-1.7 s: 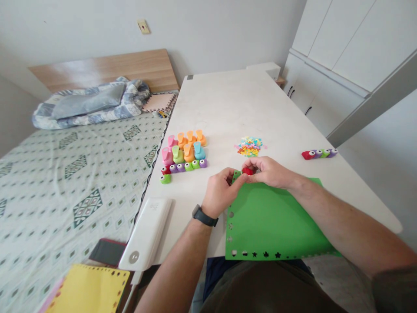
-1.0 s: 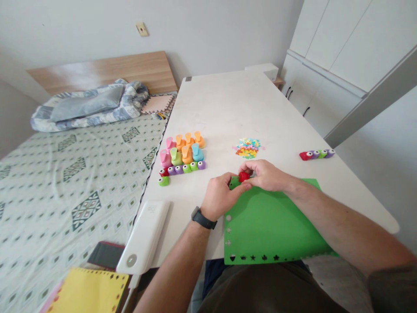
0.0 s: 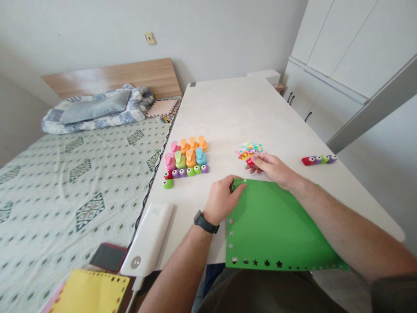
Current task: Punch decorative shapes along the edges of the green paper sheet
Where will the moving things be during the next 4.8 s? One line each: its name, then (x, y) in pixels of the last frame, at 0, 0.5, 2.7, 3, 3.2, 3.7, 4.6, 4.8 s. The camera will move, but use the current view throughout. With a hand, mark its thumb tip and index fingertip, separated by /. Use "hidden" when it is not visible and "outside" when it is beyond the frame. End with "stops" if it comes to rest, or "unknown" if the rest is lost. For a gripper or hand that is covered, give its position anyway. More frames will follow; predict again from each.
small red craft punch: (251, 163) (253, 161) (173, 183) stops
small red craft punch: (306, 161) (306, 161) (306, 161) (306, 161) (306, 161) (307, 161) (252, 173) (248, 174)
right hand: (251, 158)/(248, 164) (251, 158)/(250, 161) (168, 187)/(174, 178) (192, 171)/(198, 167) (243, 155)/(247, 150) (307, 160)/(307, 154) (254, 176)/(254, 171) (250, 178)/(251, 171)

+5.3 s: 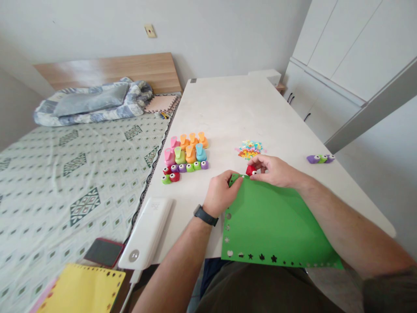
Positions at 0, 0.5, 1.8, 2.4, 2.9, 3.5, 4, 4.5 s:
right hand: (252, 179)/(249, 169) (252, 178)/(249, 167) (247, 175)/(244, 163) (247, 183)/(243, 170) (247, 181)/(241, 172) (247, 182)/(241, 173) (247, 183)/(243, 174) (247, 183)/(243, 176)

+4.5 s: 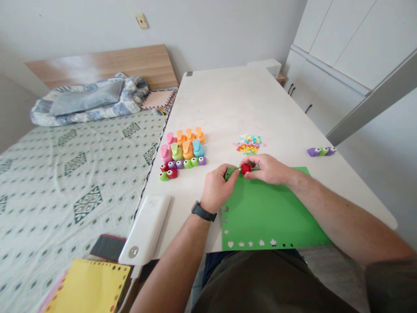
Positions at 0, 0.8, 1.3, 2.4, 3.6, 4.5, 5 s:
small red craft punch: (246, 169) (245, 170) (244, 170) (253, 149) (256, 148) (179, 173) (178, 175)
left hand: (237, 172)/(238, 171) (250, 178)/(243, 175) (249, 178)/(242, 176) (241, 175)/(241, 173) (241, 176)/(242, 173) unknown
right hand: (245, 178)/(241, 171) (246, 177)/(242, 174) (245, 178)/(241, 174) (253, 144)/(251, 151) (253, 149)/(258, 144) (179, 181)/(179, 177) (177, 176)/(178, 173)

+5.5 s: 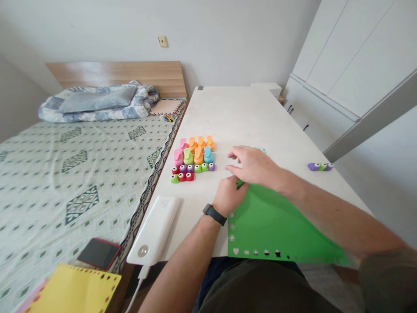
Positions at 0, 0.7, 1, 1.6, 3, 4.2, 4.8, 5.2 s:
green paper sheet: hidden (281, 215) (280, 203) stops
small purple craft punch: (313, 166) (311, 165) (279, 153) (265, 160) (265, 164) stops
right hand: (228, 166)/(231, 160) (309, 165)/(308, 164) (277, 155)/(276, 153) (263, 168)/(258, 160) (261, 175)/(257, 165) (260, 176)/(256, 168) stops

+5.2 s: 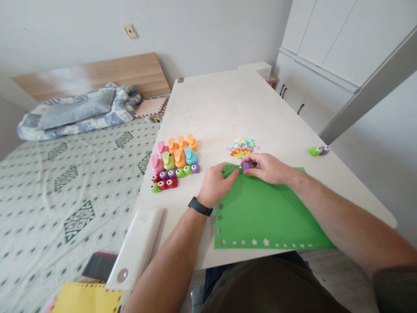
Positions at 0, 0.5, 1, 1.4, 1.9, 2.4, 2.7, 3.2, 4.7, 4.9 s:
small purple craft punch: (247, 165) (247, 165) (247, 166) (246, 166) (246, 167) (246, 168) (245, 169) (244, 170) (248, 155) (247, 156)
left hand: (239, 171)/(239, 170) (239, 171)/(238, 171) (239, 171)/(238, 171) (239, 171)/(239, 170) (239, 171)/(238, 170) (241, 171)/(239, 169) (248, 178)/(241, 168) (248, 177)/(242, 169) (238, 174)/(241, 168) (239, 175)/(244, 168)
right hand: (244, 174)/(241, 167) (244, 174)/(242, 168) (244, 174)/(242, 168) (244, 175)/(241, 169) (244, 175)/(241, 168) (244, 175)/(241, 169) (244, 176)/(240, 171) (243, 177)/(239, 172) (249, 150)/(245, 156) (248, 150)/(244, 158)

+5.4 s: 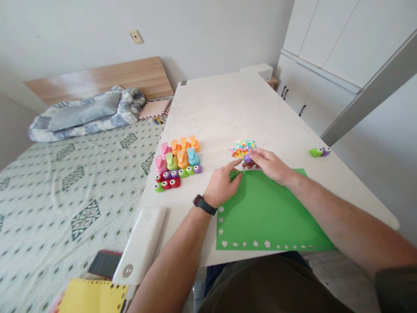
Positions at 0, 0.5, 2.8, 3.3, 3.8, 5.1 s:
green paper sheet: (268, 208) (268, 208) (268, 208) (268, 208) (268, 208) (266, 218)
small purple craft punch: (248, 157) (247, 159) (178, 183) stops
small green craft punch: (315, 152) (315, 152) (315, 152) (315, 152) (315, 152) (252, 164)
right hand: (249, 151)/(245, 160) (249, 152)/(246, 162) (176, 185)/(182, 180) (178, 185)/(182, 182) (209, 165)/(210, 155) (256, 166)/(253, 163)

